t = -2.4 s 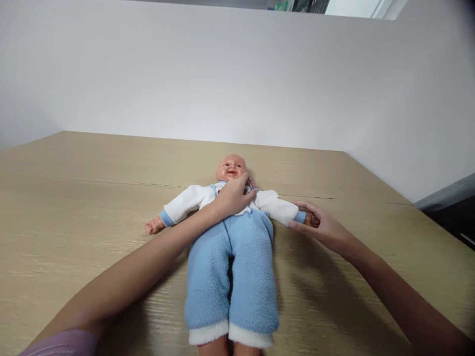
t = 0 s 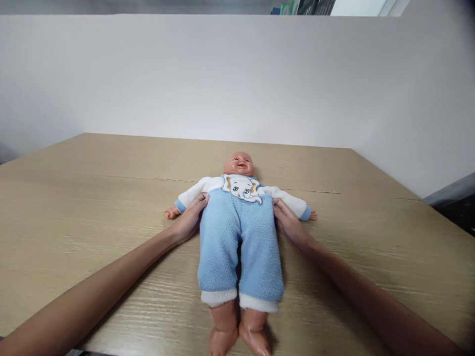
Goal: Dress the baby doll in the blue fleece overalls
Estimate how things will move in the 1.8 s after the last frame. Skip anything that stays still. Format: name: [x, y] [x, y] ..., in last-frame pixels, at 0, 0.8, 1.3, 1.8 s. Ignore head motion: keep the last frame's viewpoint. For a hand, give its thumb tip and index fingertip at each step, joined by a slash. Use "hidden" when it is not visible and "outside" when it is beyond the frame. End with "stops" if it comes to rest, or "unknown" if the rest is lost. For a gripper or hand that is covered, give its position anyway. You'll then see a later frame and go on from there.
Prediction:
blue fleece overalls: [240, 237] [237, 240] [237, 243] [232, 243]
left hand: [213, 198]/[212, 201] [208, 206]/[207, 206] [264, 203]/[263, 185] [265, 198]/[265, 183]
right hand: [268, 203]/[264, 207] [275, 216]/[274, 211] [291, 205]/[296, 194] [283, 210]/[288, 186]

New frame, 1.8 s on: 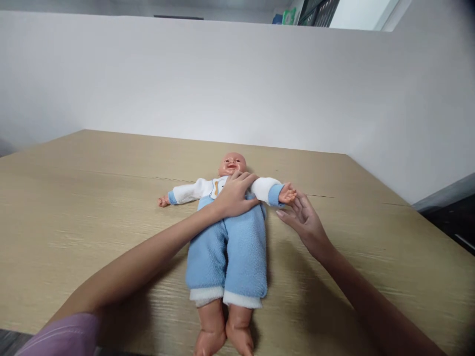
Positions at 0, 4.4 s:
right hand: [276, 211]/[282, 189] [270, 243]/[278, 246]

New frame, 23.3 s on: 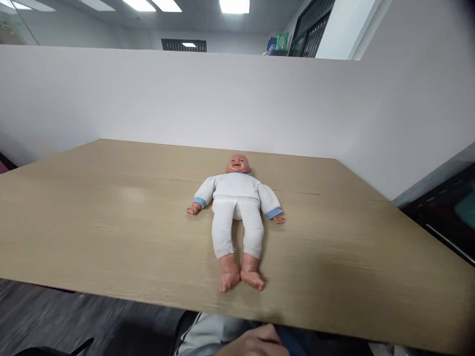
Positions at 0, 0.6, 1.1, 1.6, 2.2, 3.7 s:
blue fleece overalls: hidden outside [307, 322] [264, 227] [251, 209] [251, 199]

